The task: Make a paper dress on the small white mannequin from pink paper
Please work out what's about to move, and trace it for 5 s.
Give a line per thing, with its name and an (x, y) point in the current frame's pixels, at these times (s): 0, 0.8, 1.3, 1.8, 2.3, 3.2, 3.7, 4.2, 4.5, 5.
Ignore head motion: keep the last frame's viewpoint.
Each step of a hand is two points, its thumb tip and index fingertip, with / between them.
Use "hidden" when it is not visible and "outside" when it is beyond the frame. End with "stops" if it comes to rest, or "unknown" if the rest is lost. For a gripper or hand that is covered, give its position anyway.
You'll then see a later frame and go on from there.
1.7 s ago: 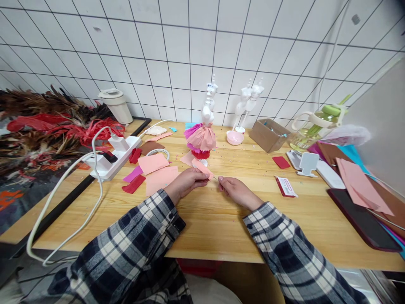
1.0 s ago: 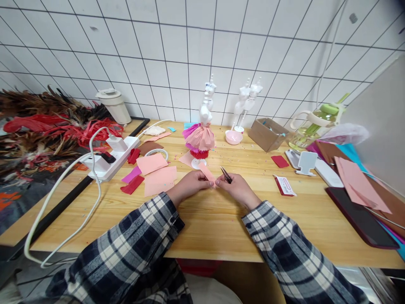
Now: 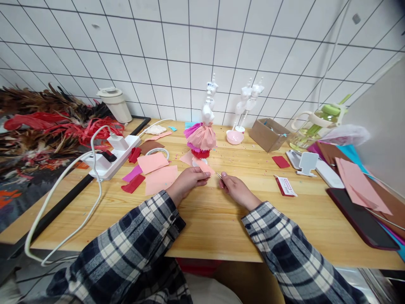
black thread snips: (220, 177) (217, 179) (217, 179) (217, 176) (229, 174) stops
right hand: (221, 172)/(222, 189) (218, 176)/(222, 191) (217, 177)/(224, 192) (216, 177)/(219, 189) (218, 180)/(218, 181) (216, 179)/(219, 180) (215, 179)/(217, 181) (218, 181)/(218, 182) (216, 180)/(217, 177) (218, 178)/(219, 182)

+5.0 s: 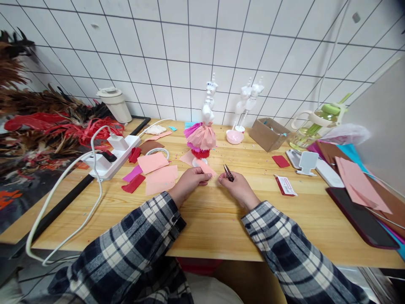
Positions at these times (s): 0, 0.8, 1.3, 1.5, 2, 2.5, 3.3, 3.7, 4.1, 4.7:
pink paper piece: (206, 169) (207, 170) (201, 164) (199, 164) (201, 164) stops
black thread snips: (228, 173) (228, 173) (225, 175) (218, 177) (216, 177) (216, 176) (216, 176) (216, 178) stops
right hand: (218, 178)/(219, 182) (218, 178)/(219, 180) (225, 169)/(219, 181) (220, 174)/(218, 186) (218, 176)/(218, 188) (217, 176)/(219, 187) (217, 176)/(219, 187) (218, 174)/(220, 189) (217, 176)/(221, 190) (216, 177)/(224, 191)

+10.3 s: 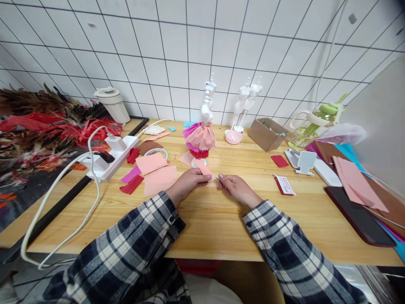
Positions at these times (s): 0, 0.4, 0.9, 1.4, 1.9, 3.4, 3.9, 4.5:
pink paper piece: (202, 167) (203, 168) (206, 170) (216, 173) stops
black thread snips: (218, 177) (217, 178) (227, 174) (229, 174) (229, 174) (233, 168) stops
left hand: (214, 177)/(212, 178) (214, 178)/(212, 178) (217, 179)/(213, 180) (219, 179)/(219, 185) (217, 179)/(216, 186) (213, 173)/(215, 171) (212, 171)/(209, 174) (219, 183)/(222, 175)
right hand: (219, 175)/(221, 190) (217, 176)/(222, 190) (219, 174)/(220, 181) (221, 175)/(219, 177) (221, 177)/(221, 172) (226, 176)/(227, 167) (227, 175)/(229, 166) (223, 176)/(225, 168)

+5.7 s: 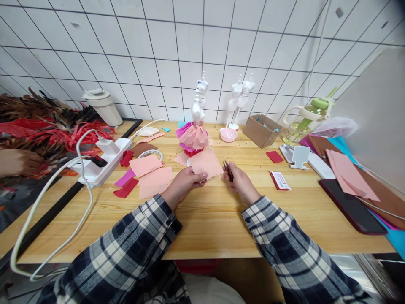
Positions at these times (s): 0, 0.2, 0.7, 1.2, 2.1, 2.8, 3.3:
black thread snips: (228, 171) (213, 177) stops
right hand: (226, 163)/(222, 172) (214, 174)/(215, 184) (212, 177)/(215, 189) stops

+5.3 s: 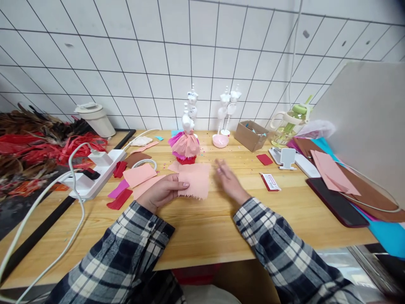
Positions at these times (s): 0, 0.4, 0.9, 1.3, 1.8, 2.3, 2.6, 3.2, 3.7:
pink paper piece: (194, 180) (205, 178) (212, 182) (204, 186) (200, 176) (201, 179) (202, 179) (201, 184) (201, 185)
black thread snips: (219, 168) (238, 166) stops
left hand: (189, 185)/(193, 183) (197, 180)/(201, 184) (194, 178)/(188, 171) (202, 205)/(203, 199) (200, 197)/(201, 198) (198, 193)/(201, 196) (198, 191)/(201, 193) (198, 192)/(199, 195) (198, 191)/(197, 195)
right hand: (216, 169)/(212, 170) (240, 170)/(240, 161) (213, 180)/(213, 180) (212, 183)/(209, 171) (205, 189)/(203, 189) (205, 191)/(204, 192) (207, 191)/(204, 190) (206, 191)/(206, 193) (206, 191)/(208, 193)

